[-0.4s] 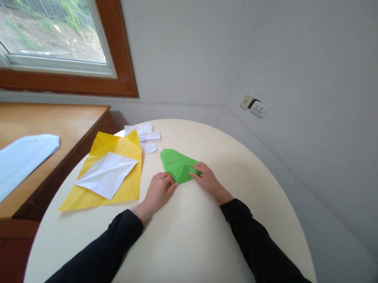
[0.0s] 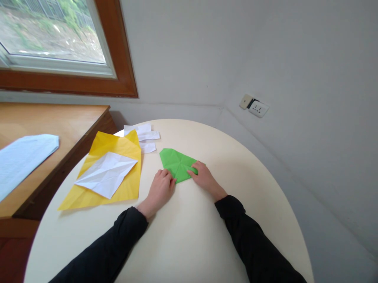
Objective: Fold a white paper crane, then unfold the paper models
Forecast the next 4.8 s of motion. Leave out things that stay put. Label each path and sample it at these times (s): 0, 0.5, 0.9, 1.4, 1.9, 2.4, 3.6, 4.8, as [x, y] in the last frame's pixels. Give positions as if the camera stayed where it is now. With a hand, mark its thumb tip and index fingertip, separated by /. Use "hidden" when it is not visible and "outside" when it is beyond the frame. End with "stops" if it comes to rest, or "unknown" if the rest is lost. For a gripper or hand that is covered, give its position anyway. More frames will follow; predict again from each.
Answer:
left hand: [174, 179]/[174, 184] [173, 178]/[174, 184] [177, 197]/[179, 184] [177, 193]/[178, 182] [172, 189]/[176, 179] [176, 189]/[176, 182] [172, 191]/[176, 181] [187, 189]/[183, 177]
right hand: [188, 170]/[190, 172] [188, 170]/[189, 170] [188, 169]/[188, 168] [188, 169]/[188, 168] [188, 168]/[188, 168] [188, 168]/[189, 167] [189, 168]/[189, 167] [198, 169]/[196, 163]

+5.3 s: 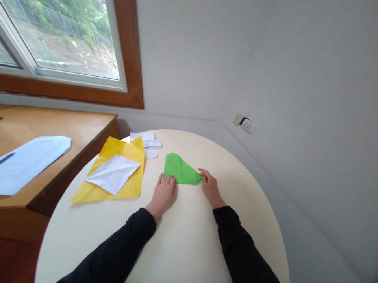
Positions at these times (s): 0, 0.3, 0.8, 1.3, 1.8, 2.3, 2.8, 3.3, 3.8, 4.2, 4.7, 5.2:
green folded paper: [180, 171] [180, 176] [187, 186] [190, 193] [184, 197] [181, 198] [182, 199] [181, 198] [181, 198] [181, 196] [183, 192] [183, 194]
left hand: [176, 185]/[177, 184] [176, 185]/[176, 180] [177, 194]/[183, 187] [181, 204]/[186, 198] [171, 220]/[176, 203] [162, 209]/[170, 204] [165, 204]/[170, 201] [164, 196]/[160, 199] [161, 198]/[169, 197] [167, 200]/[170, 194] [160, 197]/[167, 187] [163, 193]/[166, 191]
right hand: [206, 179]/[198, 169] [194, 197]/[184, 188] [204, 187]/[197, 175] [214, 185]/[205, 175] [207, 198]/[197, 190] [206, 199]/[197, 194] [204, 195]/[200, 194] [203, 188]/[206, 194] [202, 191]/[197, 191] [200, 195]/[196, 186] [207, 188]/[200, 181] [203, 189]/[203, 189]

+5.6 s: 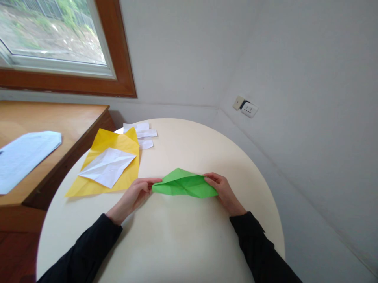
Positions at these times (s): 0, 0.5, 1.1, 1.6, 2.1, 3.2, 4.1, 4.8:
green folded paper: [182, 184] [184, 182] [183, 181] [181, 189] [181, 192] [185, 193] [180, 171] [180, 174]
left hand: [152, 189]/[162, 182] [158, 184]/[160, 181] [159, 184]/[159, 184] [160, 184]/[157, 188] [158, 182]/[154, 188] [157, 187]/[159, 184] [161, 180]/[161, 185] [161, 183]/[160, 194]
right hand: [204, 179]/[202, 178] [213, 175]/[202, 175] [207, 180]/[206, 180] [202, 182]/[202, 182] [202, 181]/[205, 185] [208, 186]/[207, 185] [205, 177]/[204, 181] [203, 175]/[201, 173]

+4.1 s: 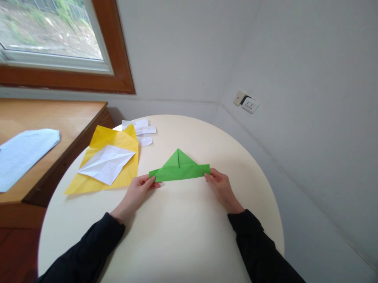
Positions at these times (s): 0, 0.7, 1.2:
left hand: [160, 177]/[160, 182] [160, 179]/[160, 191] [159, 178]/[159, 173]
right hand: [204, 174]/[203, 177] [202, 171]/[201, 169] [198, 175]/[195, 170]

